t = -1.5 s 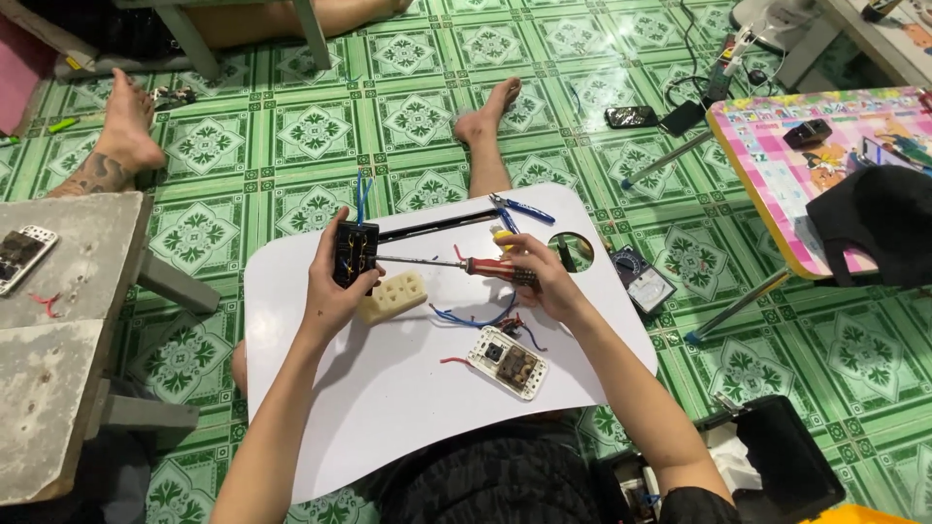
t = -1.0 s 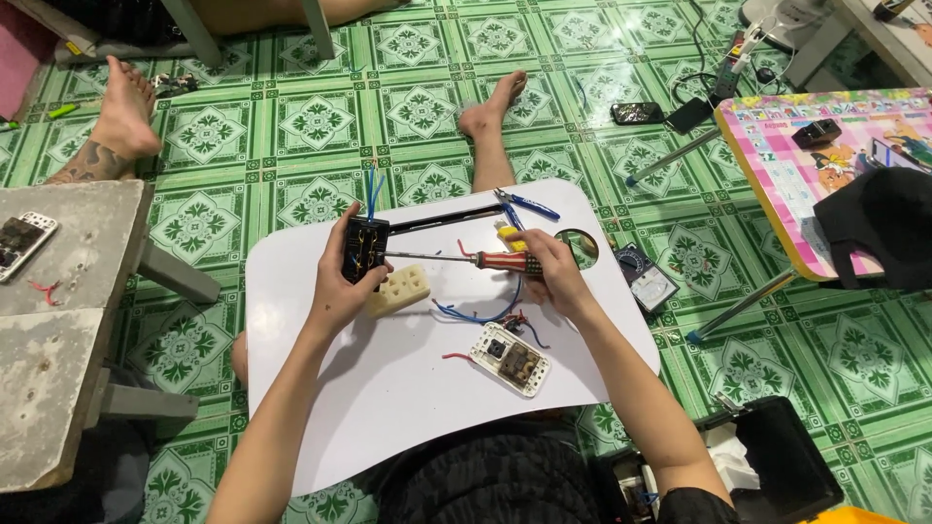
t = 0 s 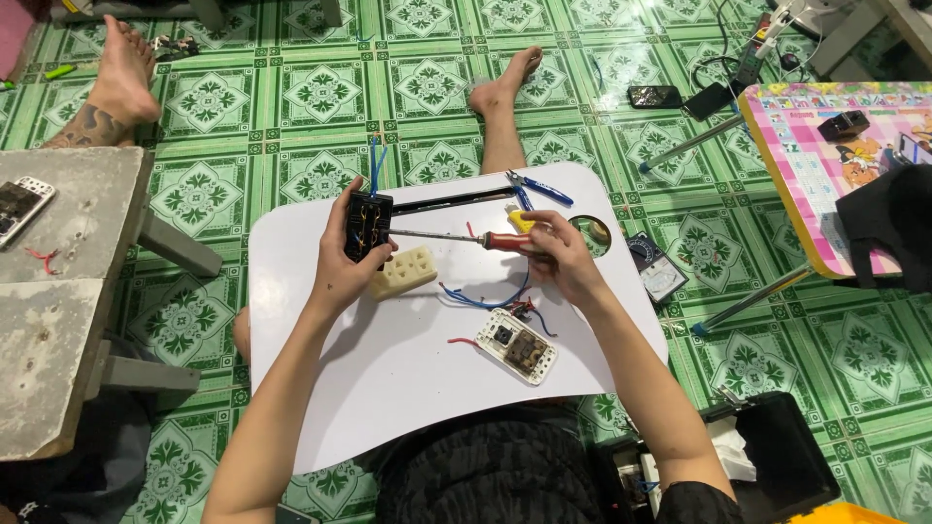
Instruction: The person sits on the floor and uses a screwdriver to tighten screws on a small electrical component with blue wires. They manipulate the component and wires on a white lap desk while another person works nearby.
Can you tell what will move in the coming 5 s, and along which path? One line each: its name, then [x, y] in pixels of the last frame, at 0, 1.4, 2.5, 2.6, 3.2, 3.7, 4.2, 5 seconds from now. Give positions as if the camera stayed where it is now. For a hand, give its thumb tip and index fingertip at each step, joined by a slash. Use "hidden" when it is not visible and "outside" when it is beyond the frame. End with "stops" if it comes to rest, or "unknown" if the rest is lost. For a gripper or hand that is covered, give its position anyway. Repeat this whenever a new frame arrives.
red-handled screwdriver: [479, 240] [478, 247] [534, 206] [533, 205] [528, 209] [558, 194] [548, 194] [535, 192]
black socket component with blue wires: [368, 227] [366, 226] [457, 304] [464, 306] [456, 308] [445, 294] [442, 284] [454, 302]
short blue wire: [377, 167] [378, 169] hidden hidden hidden hidden [476, 241] [489, 274]
left hand: [380, 245]/[353, 175] [384, 242]/[352, 175] [452, 313]/[478, 270] [452, 311]/[488, 276] [445, 316]/[470, 280] [449, 318]/[458, 260] [443, 306]/[452, 246] [452, 321]/[469, 276]
right hand: [533, 233]/[523, 218] [517, 254]/[514, 230] [556, 239]/[550, 220] [554, 239]/[548, 222] [551, 243]/[543, 225] [572, 224]/[552, 218] [557, 222]/[546, 212] [550, 226]/[541, 217]

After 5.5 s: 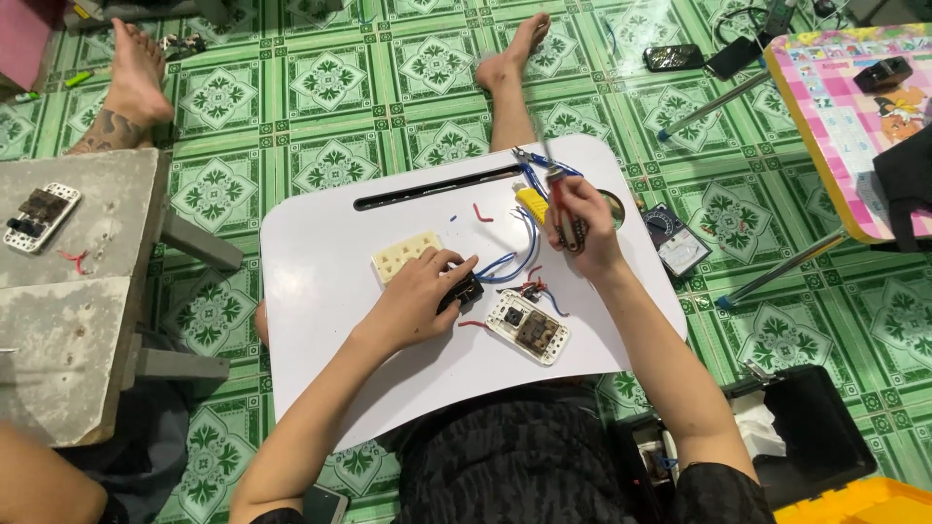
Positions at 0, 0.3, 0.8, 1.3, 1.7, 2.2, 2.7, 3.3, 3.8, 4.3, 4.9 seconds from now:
red-handled screwdriver: [552, 169] [567, 157] [557, 158] [547, 163] [539, 166] [537, 166] [531, 168] stops
left hand: [453, 305]/[476, 262] [452, 299]/[459, 298] [447, 294]/[450, 293] [448, 295]/[451, 287] [447, 297]/[451, 282] [459, 301]/[454, 300] [454, 309]/[445, 303] [447, 313]/[456, 304] [442, 311]/[449, 300] [452, 305]/[452, 293] [455, 302]/[468, 278]
right hand: [567, 196]/[555, 192] [576, 187]/[565, 182] [570, 190]/[559, 184] [562, 193]/[551, 189] [554, 196]/[545, 192] [553, 199]/[545, 195] stops

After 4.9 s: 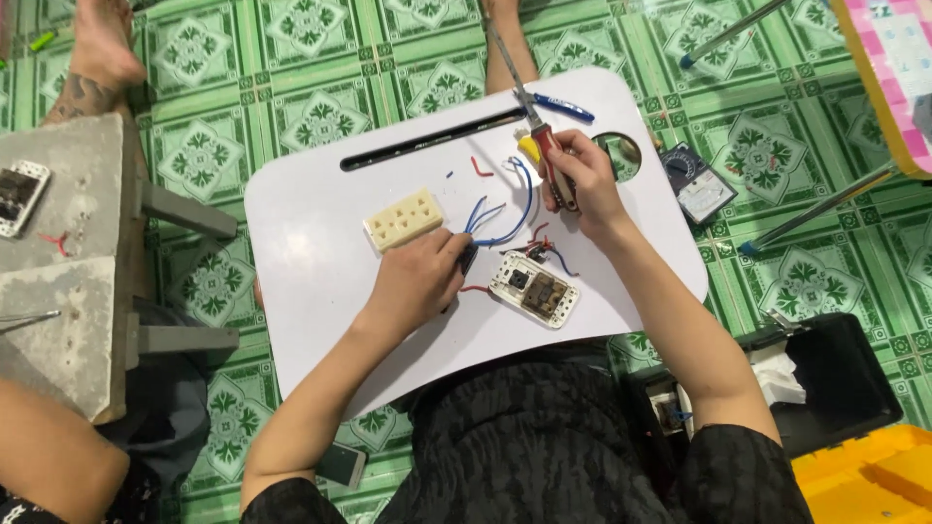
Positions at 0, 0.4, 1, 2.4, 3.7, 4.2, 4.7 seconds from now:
black socket component with blue wires: [462, 256] [456, 252] [439, 235] [443, 237] [436, 238] stops
short blue wire: [486, 215] [477, 208] [463, 201] [465, 201] [456, 198] stops
left hand: [453, 267]/[466, 240] [449, 269]/[461, 241] [438, 251]/[443, 242] [439, 264]/[439, 249] [432, 254]/[423, 249] stops

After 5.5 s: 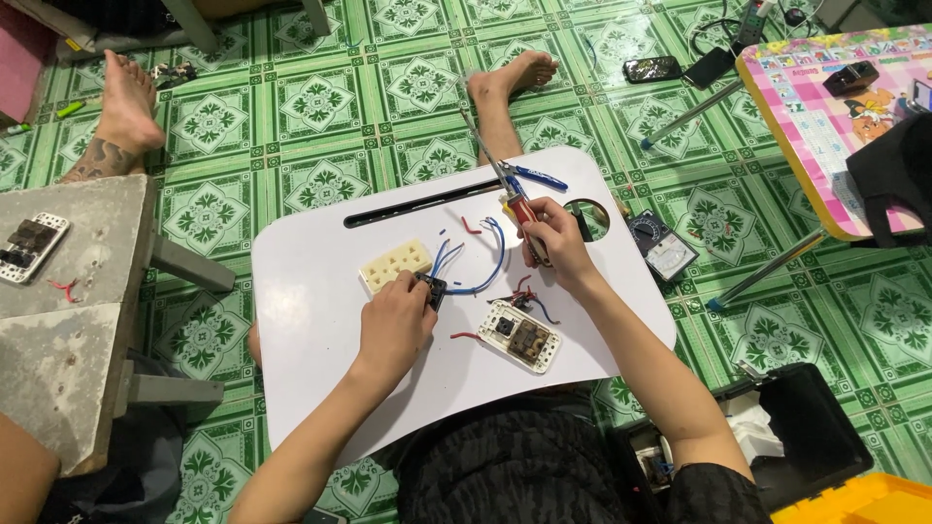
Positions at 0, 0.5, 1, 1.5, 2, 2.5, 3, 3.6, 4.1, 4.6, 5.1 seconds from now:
black socket component with blue wires: [431, 291] [430, 291] [431, 292] [429, 293] [428, 296] [429, 292] [450, 299] [443, 303] [441, 326] [435, 311] [422, 278]
short blue wire: [447, 256] [445, 256] [440, 256] [439, 256] [438, 256] [452, 261] [497, 272] [485, 279] [487, 325] [486, 289] [459, 221]
left hand: [423, 310]/[421, 305] [426, 309]/[425, 305] [426, 305]/[422, 300] [426, 308]/[425, 300] [441, 316]/[425, 299] [428, 317]/[422, 312] [457, 319]/[448, 311] [449, 291]/[447, 285] [454, 310]/[454, 306] [448, 282]/[464, 295] [415, 250]/[449, 273]

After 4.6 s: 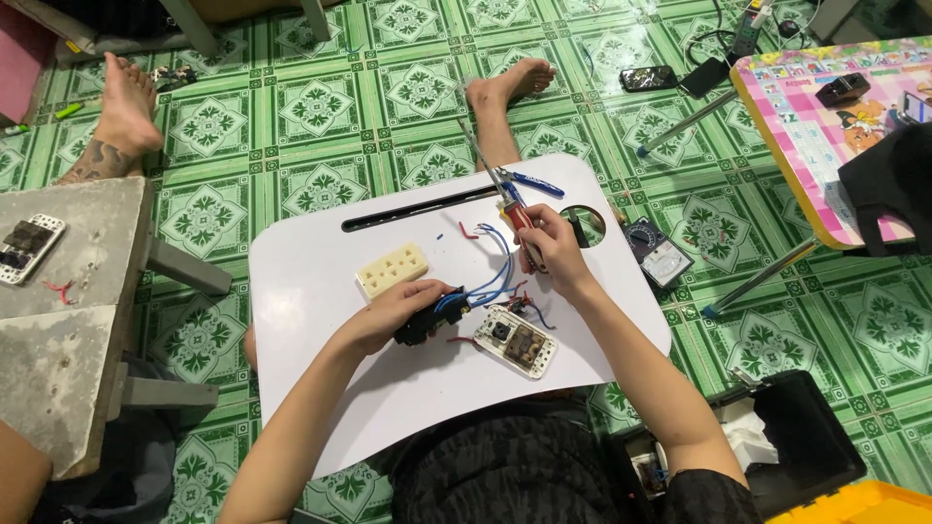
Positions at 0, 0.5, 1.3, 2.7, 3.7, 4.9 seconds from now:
red-handled screwdriver: [505, 196] [509, 199] [488, 234] [473, 263] [469, 260] [487, 266]
black socket component with blue wires: [431, 316] [419, 283] [380, 260] [356, 243] [359, 241] [374, 249]
short blue wire: [482, 294] [456, 226] [390, 190] [363, 176] [377, 182] [397, 193]
left hand: [445, 287]/[460, 300] [412, 255]/[445, 278] [372, 241]/[388, 228] [365, 248]/[334, 191] [372, 250]/[341, 195] [389, 261]/[361, 206]
right hand: [523, 232]/[515, 219] [522, 231]/[517, 218] [505, 263]/[497, 245] [494, 270]/[484, 255] [484, 279]/[480, 252] [496, 282]/[489, 262]

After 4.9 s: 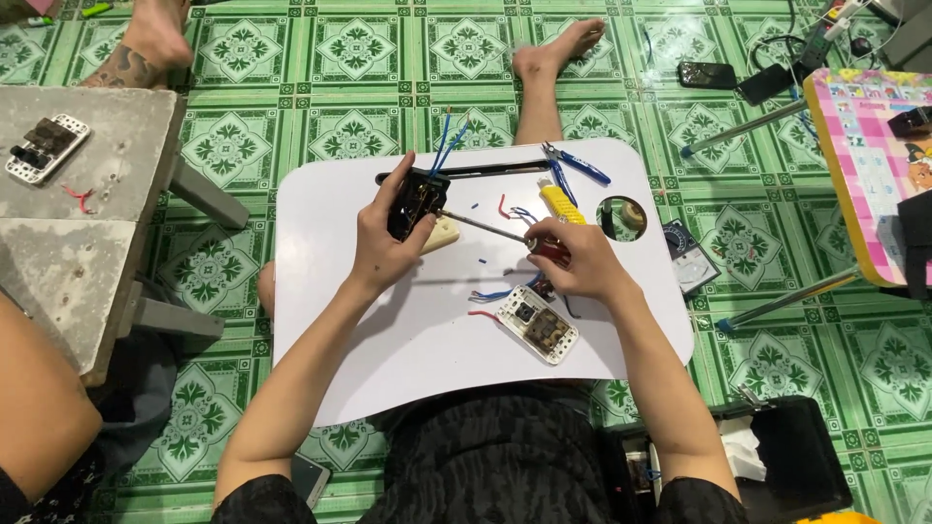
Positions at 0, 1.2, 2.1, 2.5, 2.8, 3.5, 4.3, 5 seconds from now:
red-handled screwdriver: [524, 240] [563, 217] [550, 266] [547, 266] [552, 272] [567, 241] [612, 221] [622, 215]
black socket component with blue wires: [417, 204] [460, 246] [466, 267] [467, 262] [458, 265] [463, 257] [460, 260] [438, 236]
short blue wire: [450, 148] [509, 205] [528, 236] [529, 233] [523, 245] [520, 236] [537, 222] [552, 220]
left hand: [429, 219]/[411, 156] [461, 261]/[469, 214] [468, 251]/[495, 233] [468, 270]/[492, 231] [462, 267]/[486, 234] [469, 263]/[488, 228] [464, 263]/[482, 232] [443, 233]/[455, 203]
right hand: [531, 258]/[527, 237] [555, 229]/[564, 216] [533, 241]/[529, 237] [536, 234]/[534, 235] [533, 246]/[531, 231] [524, 242]/[526, 231] [576, 205]/[572, 200] [591, 197]/[588, 194]

